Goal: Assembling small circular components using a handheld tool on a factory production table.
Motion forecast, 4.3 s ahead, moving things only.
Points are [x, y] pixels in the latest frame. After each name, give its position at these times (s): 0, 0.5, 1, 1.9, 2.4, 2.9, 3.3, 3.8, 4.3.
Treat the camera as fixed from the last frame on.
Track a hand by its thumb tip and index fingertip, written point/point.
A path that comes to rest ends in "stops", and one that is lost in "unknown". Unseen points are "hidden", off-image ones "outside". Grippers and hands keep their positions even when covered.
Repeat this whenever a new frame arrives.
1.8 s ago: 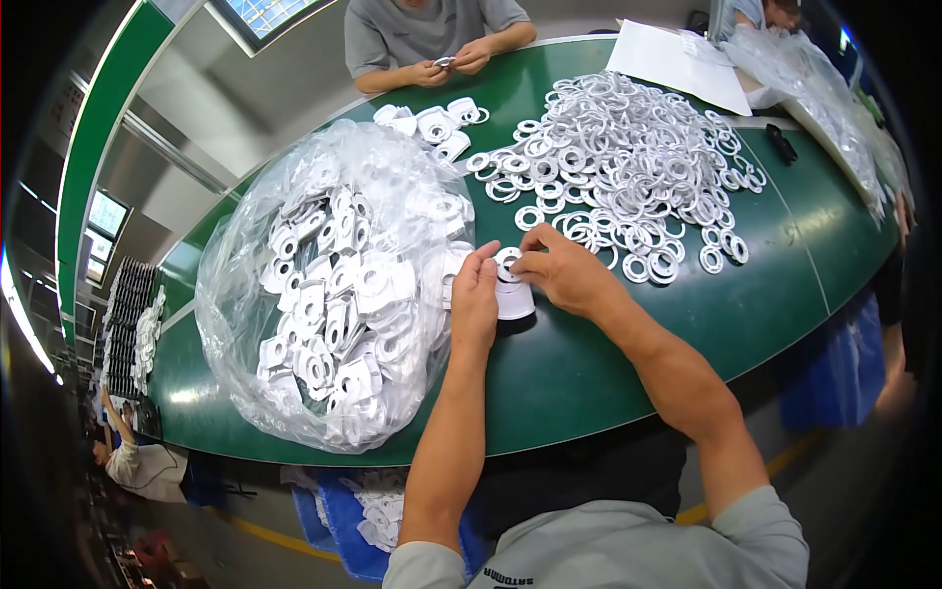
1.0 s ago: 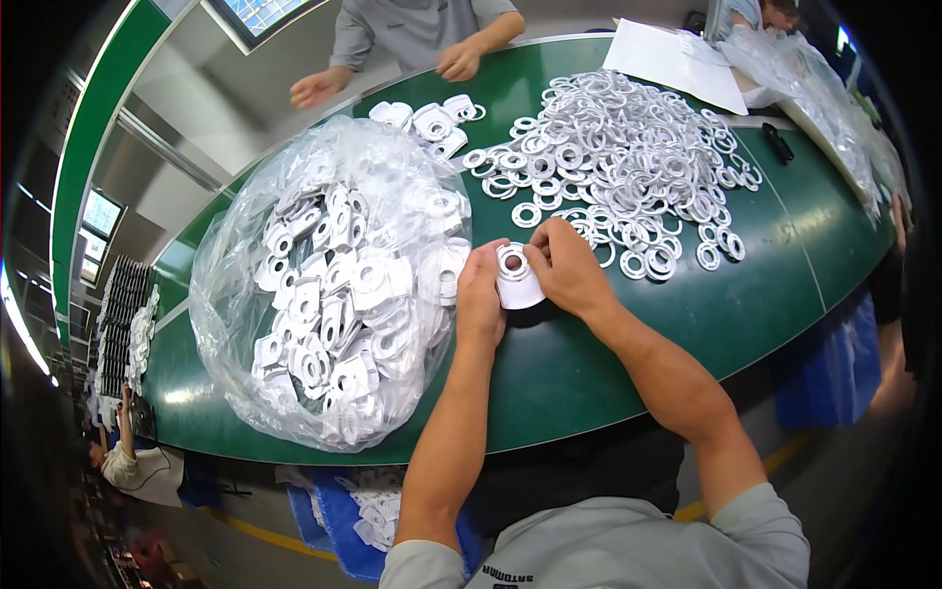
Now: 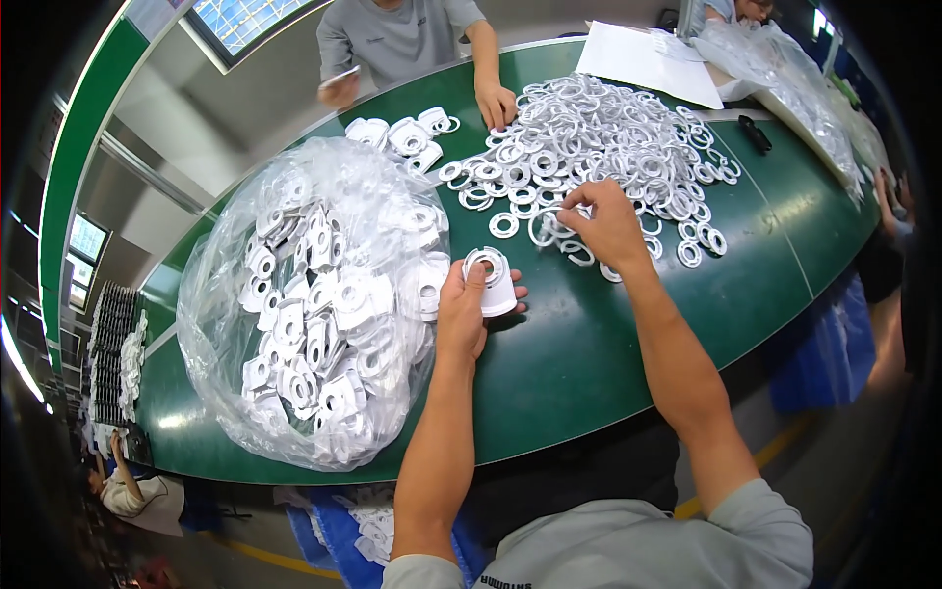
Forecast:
small white plastic ring: [484, 268] [484, 268] [483, 269] [495, 266] [496, 266] [503, 265] [503, 268] [512, 267] [487, 269]
left hand: [478, 261]/[490, 261] [478, 262]/[490, 263] [480, 263]/[490, 264] [463, 256]/[502, 258] [482, 263]/[503, 260] [497, 269]/[487, 239] [488, 280]/[492, 251] [496, 278]/[498, 247] [484, 279]/[482, 256]
right hand: [564, 219]/[571, 209] [583, 203]/[593, 203] [589, 187]/[593, 189] [519, 255]/[525, 264] [509, 276]/[522, 268] [507, 280]/[528, 265] [525, 267]/[524, 277] [530, 268]/[529, 274] [495, 277]/[495, 259]

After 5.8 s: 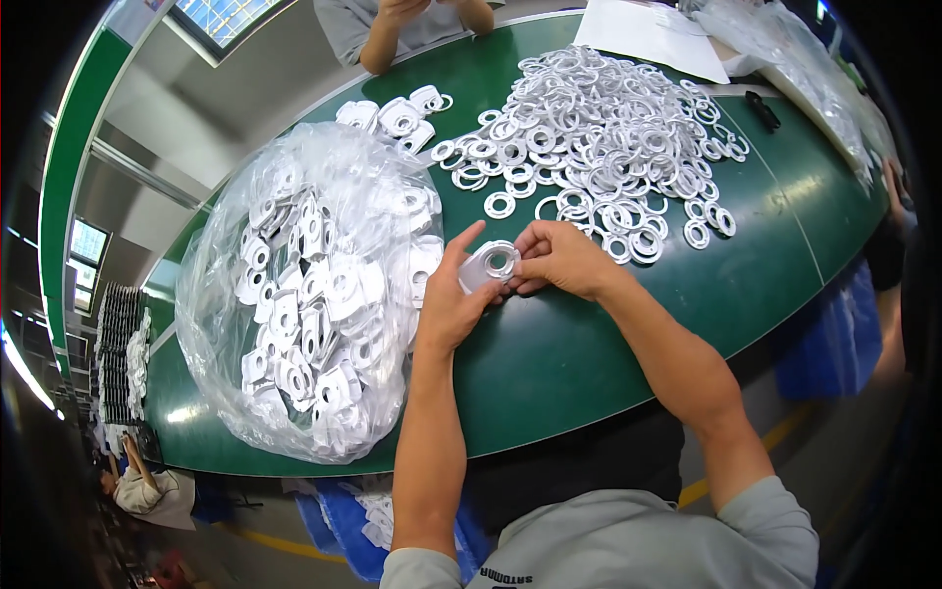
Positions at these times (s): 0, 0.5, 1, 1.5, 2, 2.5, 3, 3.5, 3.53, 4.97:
white plastic plate with round hole: [489, 267] [478, 266] [483, 275] [498, 291] [465, 380] hidden hidden hidden hidden hidden
small white plastic ring: [497, 261] [484, 255] [481, 291] [477, 331] [473, 375] hidden hidden hidden hidden hidden
white C-shaped plastic ring: [499, 258] [485, 252] [492, 274] [507, 292] [476, 374] hidden hidden hidden hidden hidden
white plastic plate with round hole: hidden hidden hidden hidden hidden [291, 377] [253, 378] [482, 264] stops
small white plastic ring: [499, 205] [499, 205] [499, 205] [499, 205] [499, 205] [499, 205] [499, 205] [504, 205] [500, 205] [477, 247]
left hand: [501, 282]/[488, 238] [486, 270]/[481, 247] [486, 264]/[486, 264] [497, 275]/[501, 276] [455, 365]/[458, 357] [279, 387]/[275, 362] [268, 375]/[250, 349] [488, 280]/[467, 223] [486, 282]/[466, 225] [475, 250]/[481, 242]
right hand: [516, 269]/[516, 256] [507, 262]/[489, 232] [502, 259]/[505, 258] [508, 270]/[521, 271] [535, 216]/[536, 236] [556, 190]/[559, 216] [586, 163]/[585, 167] [510, 216]/[514, 207] [509, 217]/[513, 208] [532, 222]/[544, 218]

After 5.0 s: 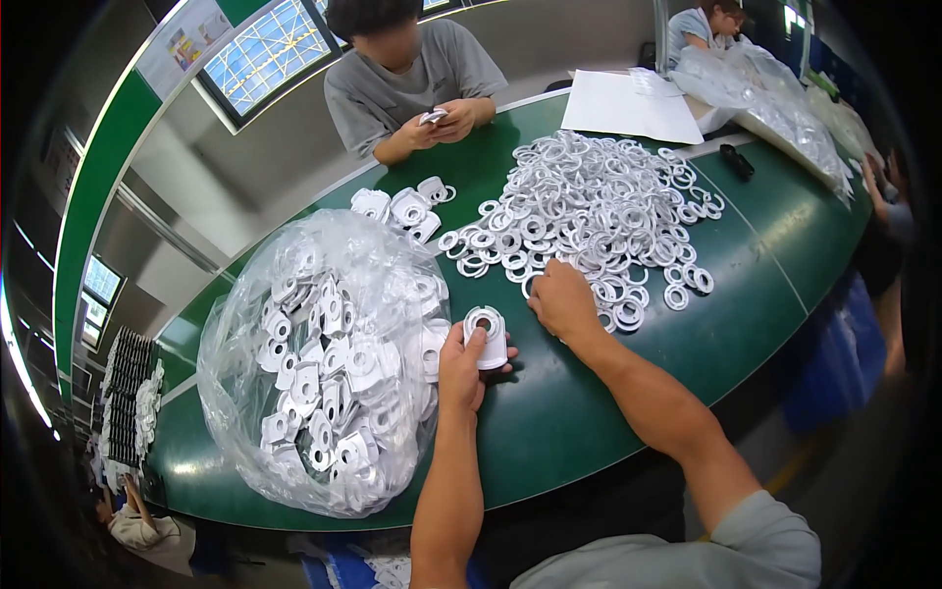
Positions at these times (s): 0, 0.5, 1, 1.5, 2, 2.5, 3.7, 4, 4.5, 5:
white plastic plate with round hole: [486, 337] [472, 331] [451, 344] [486, 337] [491, 328] [485, 329] [507, 336] [509, 337] stops
small white plastic ring: [483, 324] [483, 324] [483, 324] [483, 324] [490, 315] [481, 315] [506, 321] [508, 322] [508, 320] [515, 325]
white C-shaped plastic ring: hidden hidden hidden hidden hidden [544, 296] [507, 316] [508, 319] [508, 316] [515, 321]
left hand: [481, 327]/[486, 320] [462, 323]/[467, 314] [469, 340]/[454, 315] [482, 326]/[487, 320] [488, 318]/[494, 314] [483, 319]/[491, 312] [473, 316]/[508, 310] [487, 319]/[509, 312] [503, 326]/[502, 302] [511, 332]/[504, 299]
right hand: [531, 300]/[542, 295] [561, 251]/[560, 243] [560, 257]/[558, 255] [568, 255]/[553, 245] [579, 246]/[573, 232] [531, 275]/[526, 268] [529, 307]/[530, 308] [525, 312]/[529, 312] [515, 329]/[523, 309] [512, 342]/[529, 322]

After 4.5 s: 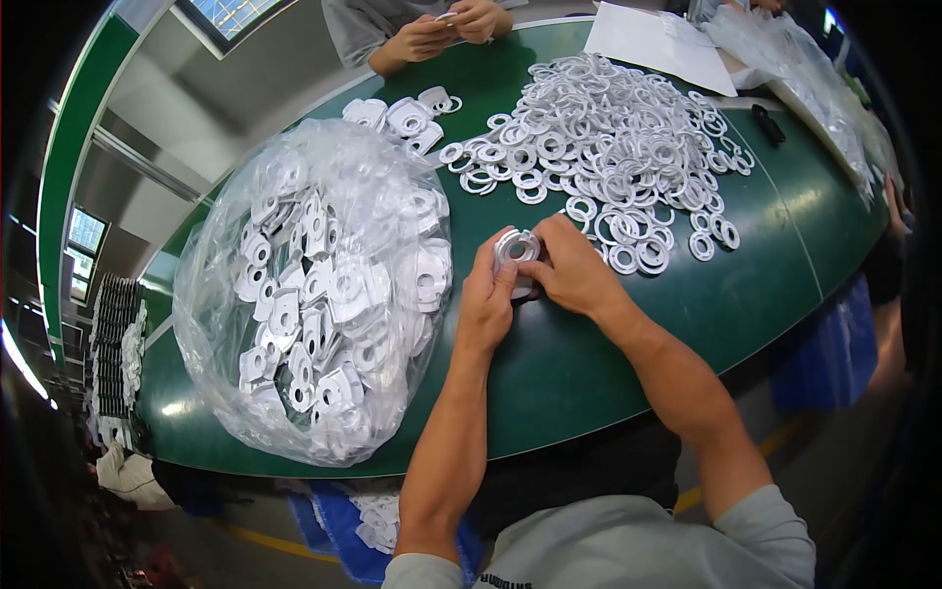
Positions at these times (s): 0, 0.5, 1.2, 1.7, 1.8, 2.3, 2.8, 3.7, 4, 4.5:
white plastic plate with round hole: [518, 262] [523, 265] [509, 268] [511, 277] [515, 277] [501, 275] [510, 286] hidden hidden hidden
white C-shaped plastic ring: [517, 246] [524, 252] [513, 251] [518, 262] [522, 262] [507, 257] [520, 283] hidden hidden hidden
white plastic plate with round hole: hidden hidden hidden hidden hidden hidden hidden hidden [291, 300] [374, 278]
left hand: [511, 257]/[510, 229] [520, 265]/[513, 227] [511, 267]/[504, 231] [507, 270]/[514, 245] [510, 269]/[514, 243] [483, 256]/[494, 251] [514, 266]/[516, 267] [274, 405]/[274, 399] [295, 315]/[272, 307] [360, 281]/[342, 268]
right hand: [523, 261]/[533, 240] [518, 276]/[539, 255] [540, 256]/[535, 255] [540, 258]/[538, 268] [538, 262]/[540, 269] [525, 264]/[505, 232] [522, 259]/[532, 261] [557, 207]/[562, 229] [564, 202]/[573, 217] [586, 185]/[586, 199]

